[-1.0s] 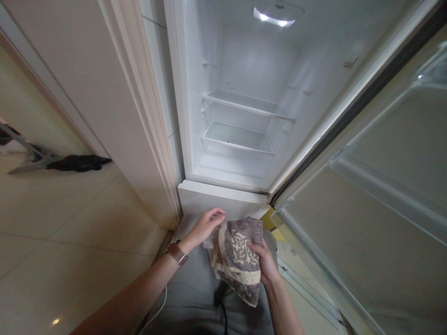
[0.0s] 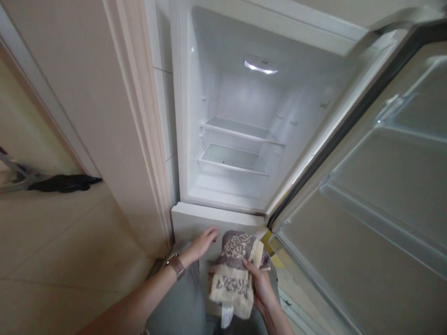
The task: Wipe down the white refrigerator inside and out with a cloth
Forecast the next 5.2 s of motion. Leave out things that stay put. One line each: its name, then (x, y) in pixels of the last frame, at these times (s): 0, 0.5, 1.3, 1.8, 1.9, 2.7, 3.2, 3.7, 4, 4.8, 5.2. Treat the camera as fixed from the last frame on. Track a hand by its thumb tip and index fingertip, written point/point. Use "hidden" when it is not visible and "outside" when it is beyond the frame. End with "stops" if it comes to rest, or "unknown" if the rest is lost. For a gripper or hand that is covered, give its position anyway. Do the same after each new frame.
brown and cream patterned cloth: (235, 271) (262, 168) (250, 159) (224, 153) (220, 152) hidden hidden hidden (250, 160) stops
left hand: (218, 231)/(220, 233) (209, 190)/(212, 186) stops
right hand: (245, 259)/(242, 248) (252, 183)/(251, 176) (243, 156)/(245, 156) unknown

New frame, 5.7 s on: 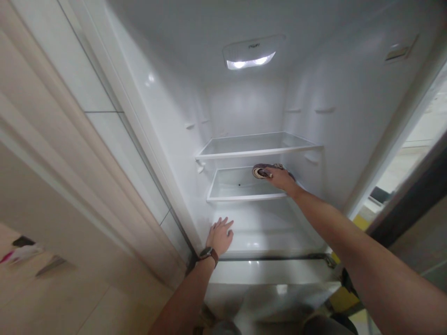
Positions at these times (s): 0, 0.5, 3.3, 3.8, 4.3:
brown and cream patterned cloth: (271, 173) (271, 173) (252, 174) (252, 171) hidden
right hand: (266, 176)/(264, 170) (264, 177)/(264, 172) (238, 179)/(240, 169) (237, 174)/(240, 168) unknown

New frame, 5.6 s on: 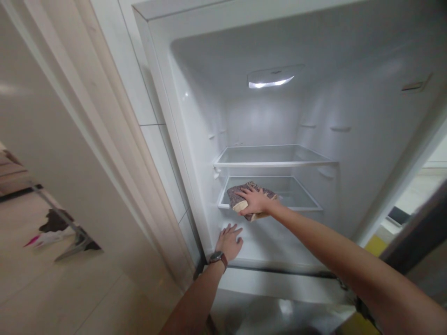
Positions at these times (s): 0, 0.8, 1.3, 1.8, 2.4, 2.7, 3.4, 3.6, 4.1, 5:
brown and cream patterned cloth: (249, 199) (241, 200) (240, 195) (242, 183) stops
right hand: (239, 216)/(235, 192) (222, 204)/(225, 193) (222, 195)/(227, 188) (226, 182)/(231, 178) (230, 177)/(232, 177) (230, 176)/(234, 178) (228, 183)/(230, 181) stops

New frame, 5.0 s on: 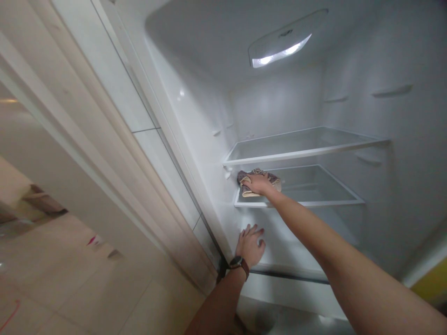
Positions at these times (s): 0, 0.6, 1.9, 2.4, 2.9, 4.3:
brown and cream patterned cloth: (257, 181) (257, 182) (257, 181) (259, 182) (252, 190) (253, 186)
right hand: (242, 182)/(244, 176) (242, 182)/(245, 176) (241, 181)/(244, 176) (242, 180)/(245, 178) (241, 186)/(240, 185) (237, 184)/(240, 175)

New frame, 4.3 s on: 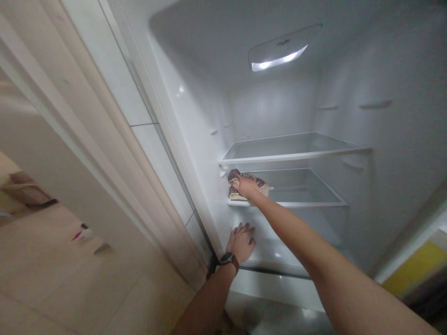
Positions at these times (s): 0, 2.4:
brown and cream patterned cloth: (246, 186) (305, 170)
right hand: (231, 183)/(235, 174) (292, 161)/(295, 160)

